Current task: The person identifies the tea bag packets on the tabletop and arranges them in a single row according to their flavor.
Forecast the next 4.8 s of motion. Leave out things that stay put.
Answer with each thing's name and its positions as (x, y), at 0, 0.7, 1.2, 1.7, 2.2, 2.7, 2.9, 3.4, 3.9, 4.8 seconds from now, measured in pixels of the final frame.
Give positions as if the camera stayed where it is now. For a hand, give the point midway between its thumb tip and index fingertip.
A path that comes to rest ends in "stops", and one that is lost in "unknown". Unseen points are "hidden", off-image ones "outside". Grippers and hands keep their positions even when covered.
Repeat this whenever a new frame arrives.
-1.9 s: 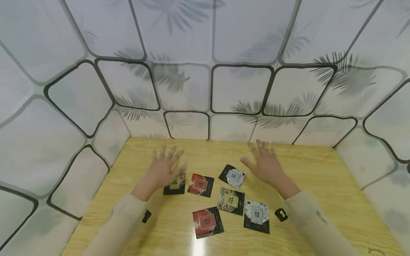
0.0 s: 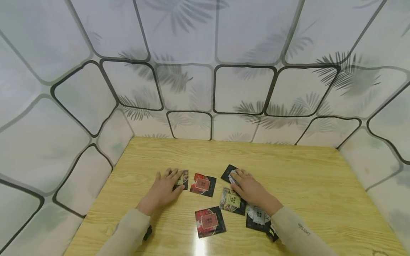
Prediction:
yellow and black tea packet: (179, 180) (183, 169) (183, 163) (186, 159) (186, 157) stops
left hand: (183, 177) (186, 167) (187, 161) (187, 157) (187, 155) stops

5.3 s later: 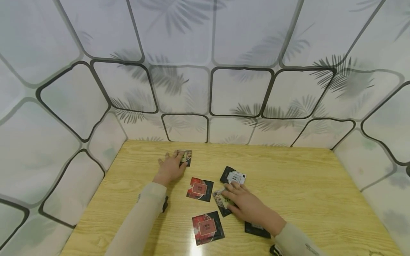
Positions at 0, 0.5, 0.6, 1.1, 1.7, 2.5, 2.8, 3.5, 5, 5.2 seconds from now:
yellow and black tea packet: (227, 201) (224, 194) (223, 193) (222, 192) (219, 185) (212, 173) (209, 170) (208, 164) (207, 161) (207, 161)
right hand: (224, 198) (221, 192) (221, 191) (221, 188) (216, 183) (209, 172) (207, 169) (206, 161) (205, 158) (205, 158)

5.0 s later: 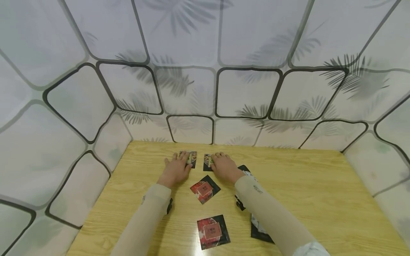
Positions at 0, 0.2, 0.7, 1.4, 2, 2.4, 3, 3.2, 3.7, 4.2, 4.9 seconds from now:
right hand: (210, 159) (210, 159) (214, 159) (240, 169) (244, 176) (243, 178) (240, 179) (240, 179) (243, 179) (241, 176) (238, 175)

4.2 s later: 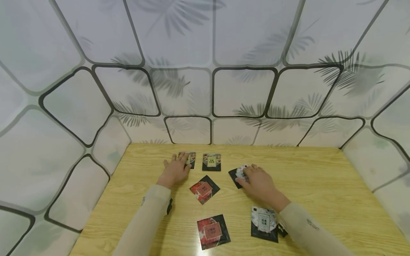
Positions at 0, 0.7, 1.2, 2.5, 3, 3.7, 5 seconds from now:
white and black tea packet: (242, 176) (240, 174) (239, 171) (236, 163) stops
right hand: (239, 175) (237, 174) (232, 170) (230, 162) (229, 162) (244, 177) (254, 223)

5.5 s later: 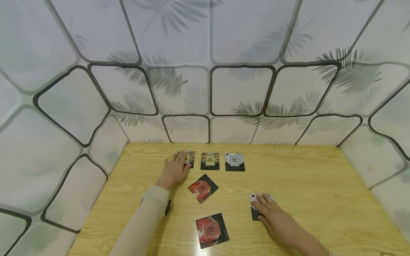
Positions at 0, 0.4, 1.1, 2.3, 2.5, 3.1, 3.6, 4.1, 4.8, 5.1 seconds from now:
white and black tea packet: (263, 207) (261, 200) (261, 187) (258, 167) (257, 166) (257, 165) stops
right hand: (254, 209) (253, 200) (254, 187) (254, 165) (255, 165) (253, 164) (252, 163) (252, 162) (241, 166) (219, 178)

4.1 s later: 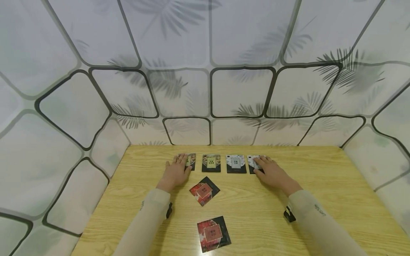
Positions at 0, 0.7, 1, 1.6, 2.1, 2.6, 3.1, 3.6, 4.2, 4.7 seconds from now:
red and black tea packet: (205, 191) (205, 191) (205, 191) (204, 191) (209, 191) (216, 190) (226, 193) (244, 194) (267, 193) (280, 188)
right hand: (254, 164) (242, 168) (220, 180) (203, 190) (208, 190) (213, 186) (221, 189) (239, 192) (262, 190) (274, 186)

